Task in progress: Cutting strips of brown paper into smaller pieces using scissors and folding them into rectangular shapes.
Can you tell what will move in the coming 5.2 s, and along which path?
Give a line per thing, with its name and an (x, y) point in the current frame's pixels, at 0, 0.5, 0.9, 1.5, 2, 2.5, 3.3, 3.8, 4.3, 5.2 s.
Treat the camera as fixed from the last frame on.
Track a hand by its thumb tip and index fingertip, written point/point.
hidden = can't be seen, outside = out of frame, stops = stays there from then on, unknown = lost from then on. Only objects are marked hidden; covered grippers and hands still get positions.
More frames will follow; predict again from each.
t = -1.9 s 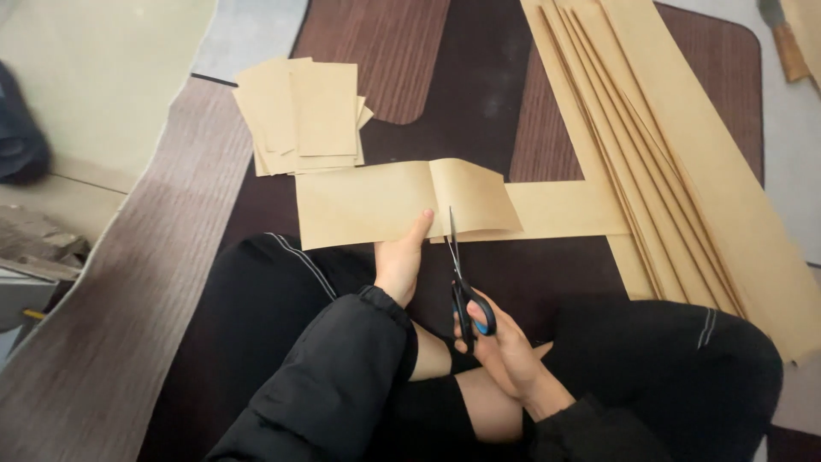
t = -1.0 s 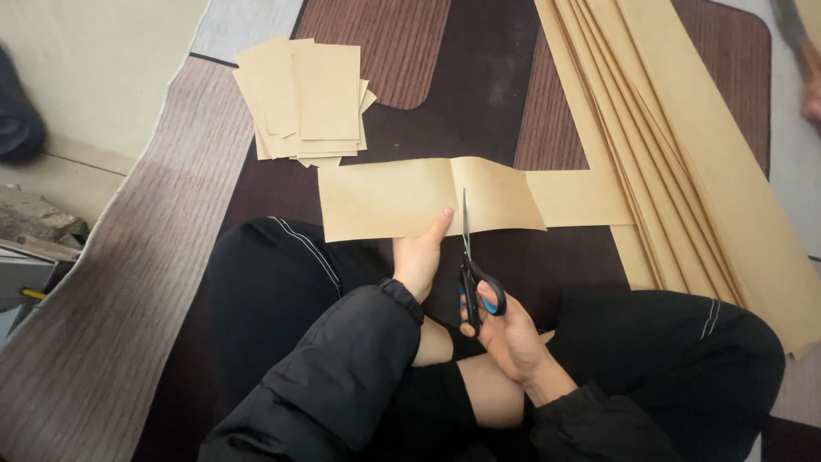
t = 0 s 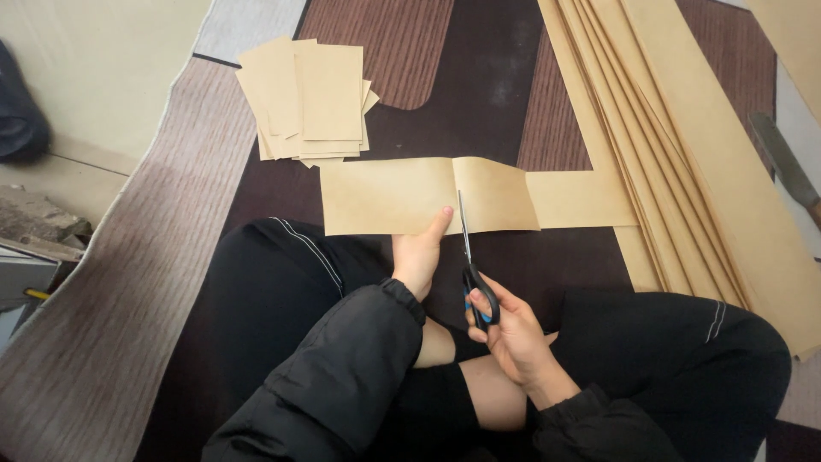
black and blue scissors: (471, 272) (471, 272) (472, 272) (475, 269) (478, 268) (481, 271) (480, 276) (445, 294) stops
short brown paper strip: (423, 196) (420, 197) (425, 199) (433, 206) (446, 209) (453, 214) (428, 221) (527, 216) (516, 236) (392, 130)
small brown paper rectangle: hidden hidden hidden hidden hidden hidden (521, 238) (521, 238) (528, 258) hidden
left hand: (445, 214)/(428, 204) (444, 216)/(431, 206) (446, 220)/(434, 212) (450, 229)/(437, 218) (454, 236)/(444, 222) (456, 242)/(452, 235) (452, 257)/(445, 247) (439, 235)/(436, 228) (439, 229)/(444, 207) (478, 208)/(472, 173)
right hand: (480, 292)/(466, 273) (480, 291)/(465, 274) (480, 293)/(468, 272) (484, 290)/(470, 281) (489, 289)/(473, 278) (488, 290)/(474, 271) (487, 298)/(474, 277) (453, 328)/(449, 288) (452, 332)/(445, 298) (453, 324)/(445, 296)

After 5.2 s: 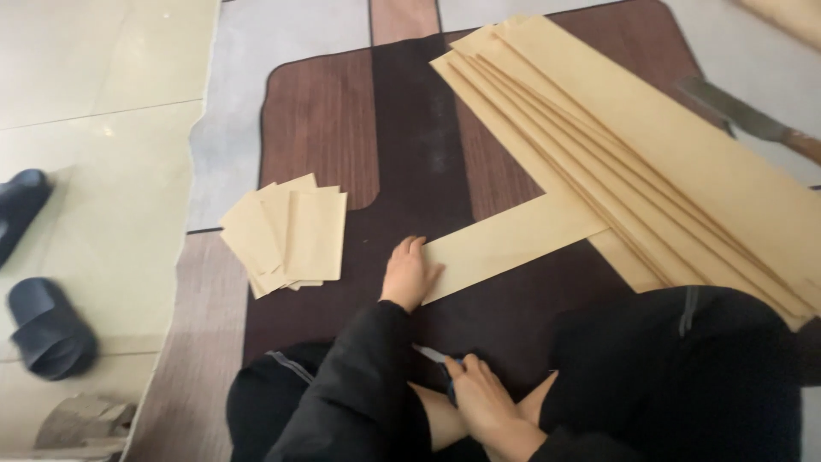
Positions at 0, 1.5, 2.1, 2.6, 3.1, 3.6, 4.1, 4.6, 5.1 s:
short brown paper strip: (507, 244) (466, 270) (436, 237) (439, 243) (462, 358) (486, 378) (501, 373) (505, 372) (503, 379)
left hand: (438, 268)/(420, 239) (435, 283)/(441, 257) (401, 261)/(417, 247) (426, 272)/(430, 255) (441, 353)/(449, 354) (467, 368)/(471, 369) (473, 367)/(478, 363) (472, 364)/(480, 360) (473, 367)/(475, 348)
right hand: (461, 384)/(445, 358) (494, 311)/(491, 260) (483, 282)/(479, 278) (474, 269)/(474, 286) (481, 298)/(479, 260) (498, 318)/(500, 315) (510, 308)/(513, 305) (510, 305)/(515, 303) (506, 314)/(512, 314)

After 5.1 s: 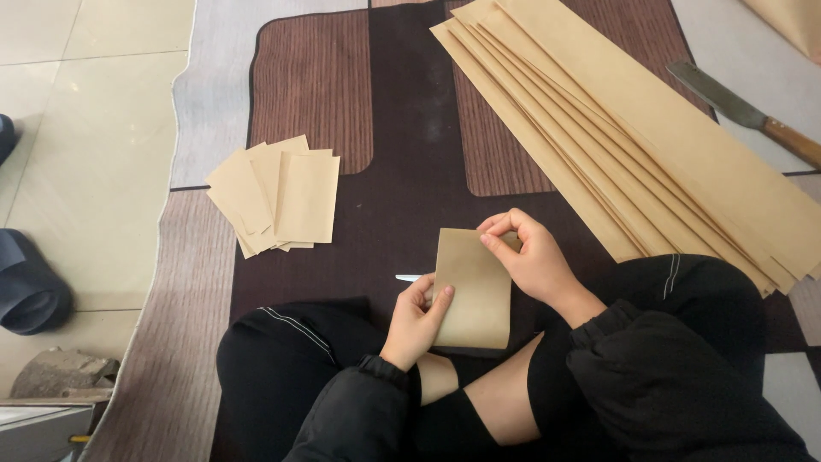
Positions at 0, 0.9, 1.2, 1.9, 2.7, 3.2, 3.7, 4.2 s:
short brown paper strip: (473, 289) (472, 291) (472, 294) (483, 257) (443, 281) (447, 311) (442, 298) (440, 299)
left hand: (449, 291)/(453, 278) (451, 292)/(454, 277) (450, 291)/(455, 278) (440, 286)/(441, 288) (389, 241)/(389, 245) (431, 262)/(430, 258) (420, 269)/(419, 270) (405, 268)/(404, 266)
right hand: (482, 241)/(488, 241) (485, 244)/(490, 244) (488, 245)/(490, 241) (519, 209)/(519, 206) (480, 247)/(489, 222) (436, 256)/(436, 257) (469, 225)/(467, 227) (498, 195)/(493, 200)

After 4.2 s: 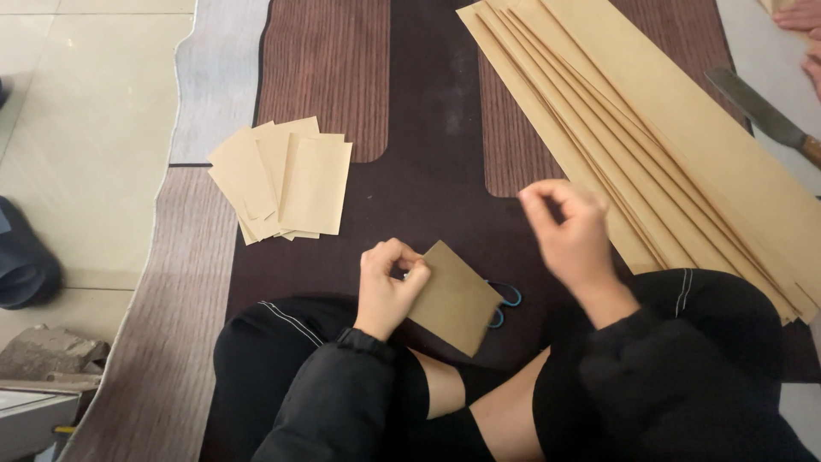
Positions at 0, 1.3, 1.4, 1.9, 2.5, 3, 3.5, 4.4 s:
black and blue scissors: (505, 299) (505, 299) (505, 299) (505, 299) (505, 299) (505, 299) (505, 299) (454, 279)
short brown paper strip: (455, 299) (444, 255) (422, 233) (473, 256) (452, 261) (461, 254) (480, 238) (370, 207)
left hand: (421, 265)/(419, 263) (400, 236)/(404, 255) (374, 229)/(380, 239) (427, 276)/(412, 217) (498, 334)/(506, 288) (463, 303)/(471, 268) (462, 266)/(459, 257) (382, 218)/(367, 216)
right hand: (528, 196)/(522, 201) (465, 238)/(463, 217) (465, 250)/(469, 226) (488, 222)/(497, 244) (498, 204)/(466, 235) (511, 206)/(501, 225) (560, 185)/(536, 189) (482, 303)/(497, 277)

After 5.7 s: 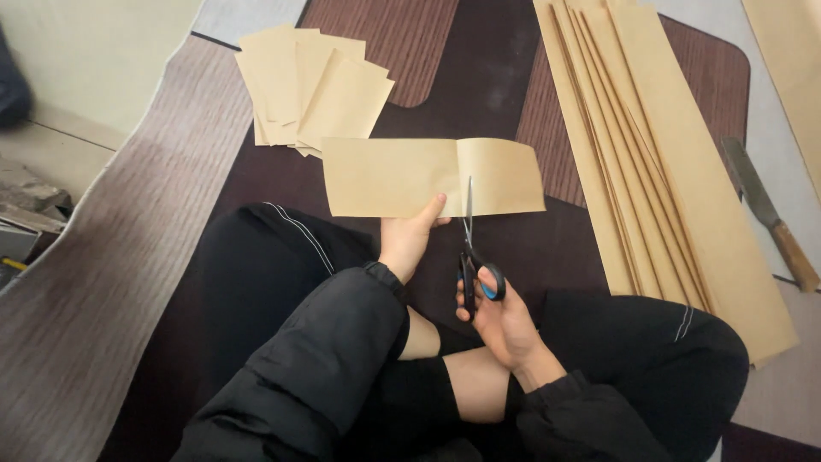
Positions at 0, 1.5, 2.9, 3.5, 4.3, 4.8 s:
black and blue scissors: (471, 259) (470, 256) (477, 248) (480, 249) (600, 207) (648, 214)
short brown paper strip: (430, 177) (434, 177) (432, 185) (435, 189) (412, 139) (487, 273)
left hand: (442, 195)/(421, 186) (445, 196)/(425, 190) (455, 207)/(433, 199) (459, 217)/(433, 204) (415, 204)/(411, 197) (443, 286)/(435, 253)
right hand: (486, 267)/(469, 276) (473, 272)/(468, 263) (479, 269)/(474, 262) (483, 262)/(480, 268) (582, 246)/(584, 215) (596, 249)/(610, 222)

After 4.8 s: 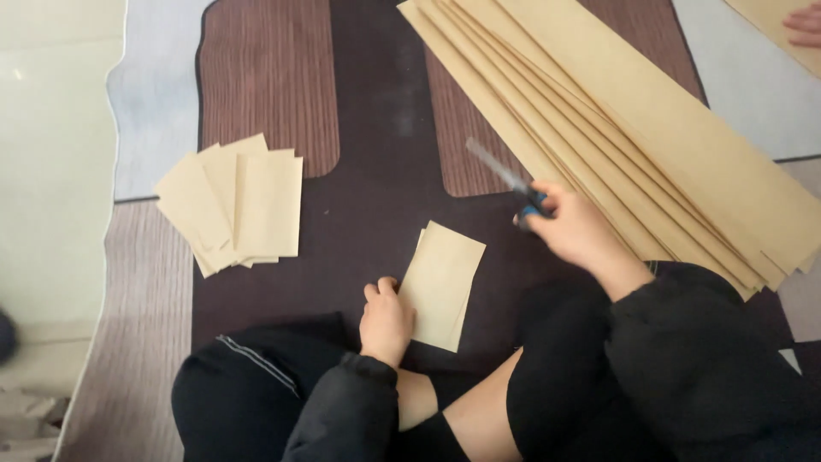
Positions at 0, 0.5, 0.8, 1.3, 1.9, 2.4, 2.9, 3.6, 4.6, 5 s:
black and blue scissors: (523, 190) (534, 222) (539, 236) stops
short brown paper strip: (443, 285) (403, 245) (250, 189) (261, 188) stops
small brown paper rectangle: (422, 239) (379, 205) hidden hidden hidden hidden hidden hidden hidden hidden
long brown paper strip: hidden hidden hidden (635, 111) (641, 123) (633, 125) (641, 122) (657, 125) (437, 210) (441, 252)
left hand: (409, 313)/(390, 286) (370, 277)/(366, 279) (249, 239)/(235, 243) (348, 278)/(354, 269) (351, 273)/(353, 268) (353, 271)/(356, 265) (352, 272)/(355, 266) (364, 266)/(367, 259) (390, 251)/(393, 259) (420, 325)/(424, 300)
right hand: (525, 224)/(532, 190) (550, 243)/(548, 216) (556, 216)/(566, 198) (684, 150)/(678, 152) (659, 168)/(670, 158) (635, 175)/(660, 157) (651, 160)/(654, 166) (633, 126)/(634, 127) (463, 262)/(442, 239) (500, 187)/(484, 191)

